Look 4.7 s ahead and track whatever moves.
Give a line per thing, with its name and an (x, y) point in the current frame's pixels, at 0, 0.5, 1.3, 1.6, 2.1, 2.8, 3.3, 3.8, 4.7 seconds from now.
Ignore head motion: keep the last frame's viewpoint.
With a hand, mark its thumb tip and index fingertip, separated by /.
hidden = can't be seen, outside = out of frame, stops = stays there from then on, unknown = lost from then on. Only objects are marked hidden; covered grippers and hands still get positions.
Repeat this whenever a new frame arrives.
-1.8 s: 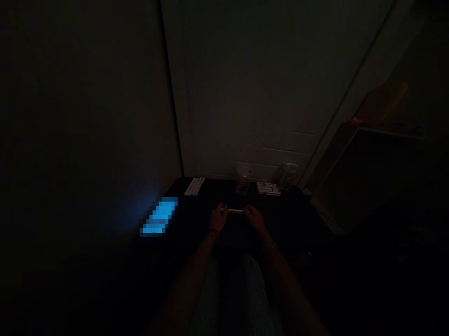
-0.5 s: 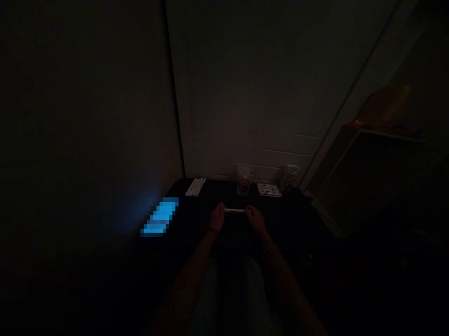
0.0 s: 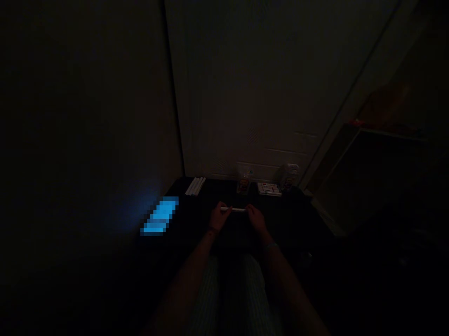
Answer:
left hand: (231, 208)/(228, 209) (228, 208)/(228, 208) (227, 206)/(228, 207) stops

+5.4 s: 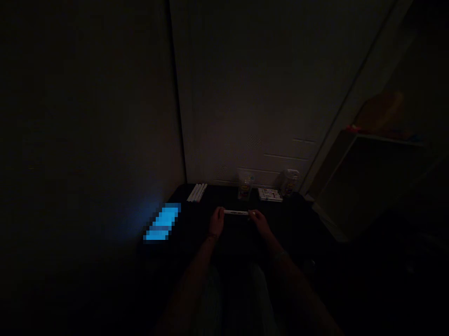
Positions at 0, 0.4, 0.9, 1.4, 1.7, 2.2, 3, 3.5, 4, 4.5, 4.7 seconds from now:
white marker pen: (236, 213) (261, 175) (251, 172) (247, 184) stops
white marker pen: (202, 193) (202, 193) (202, 193) (202, 193) (202, 193) (202, 193) (202, 193) (206, 191) (212, 193) (219, 196) (231, 208)
left hand: (224, 209)/(226, 210) (228, 212)/(230, 214) (231, 214)/(232, 217) (232, 216)/(232, 219) (232, 216)/(232, 219) (233, 216)/(233, 219) (214, 203)/(211, 195) (211, 203)/(210, 198) (207, 204)/(211, 197) (209, 197)/(212, 197) (217, 204)/(220, 210)
right hand: (252, 211)/(249, 214) (276, 178)/(273, 180) (253, 164)/(256, 164) (246, 173)/(249, 174) (257, 179)/(256, 176) (248, 213)/(244, 212) (248, 211)/(245, 208) (247, 210)/(243, 209) (247, 210)/(244, 209) (247, 209)/(244, 208) (246, 209)/(246, 204)

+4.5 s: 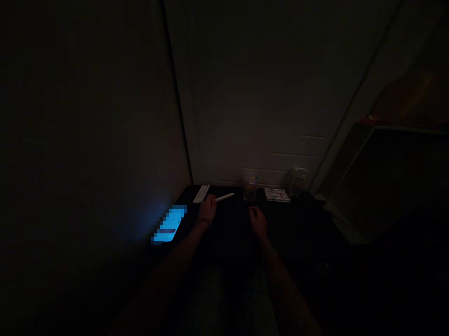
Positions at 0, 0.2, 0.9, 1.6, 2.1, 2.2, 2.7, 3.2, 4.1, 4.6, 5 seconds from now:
white marker pen: (223, 198) (236, 211) (242, 218) (241, 217) (240, 217) (240, 217) (239, 214) (239, 214) (240, 215) (250, 216) (252, 214)
left hand: (214, 199)/(217, 199) (222, 206)/(225, 212) (231, 212)/(231, 216) (231, 211)/(230, 218) (231, 212)/(232, 216) (231, 211)/(232, 216) (227, 209)/(231, 214) (225, 209)/(229, 212) (227, 211)/(230, 215) (241, 220)/(243, 219) (247, 225)/(246, 224)
right hand: (253, 211)/(250, 209) (252, 211)/(252, 205) (258, 213)/(255, 223) (257, 213)/(253, 217) (254, 215)/(252, 219) (254, 214)/(253, 219) (255, 214)/(252, 216) (257, 213)/(253, 214) (257, 213)/(253, 216) (266, 209)/(259, 212) (248, 217)/(247, 218)

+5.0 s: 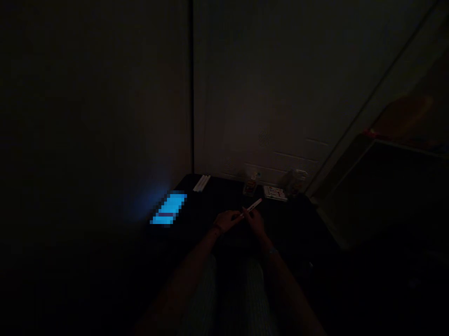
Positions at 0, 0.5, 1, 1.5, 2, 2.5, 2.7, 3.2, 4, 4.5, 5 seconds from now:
white marker pen: (251, 207) (261, 203) (238, 210) stops
left hand: (244, 218)/(243, 218) (237, 206)/(236, 205) (231, 203)/(232, 201) (225, 202)/(227, 204) (230, 204)/(230, 207) stops
right hand: (246, 210)/(244, 212) (257, 207)/(254, 204) (240, 214)/(240, 216) (253, 207)/(248, 208) (254, 207)/(249, 208) (252, 207)/(248, 211) (252, 207)/(249, 213) (253, 207)/(249, 214) (253, 207)/(248, 209) (252, 208)/(249, 213) (252, 207)/(250, 216)

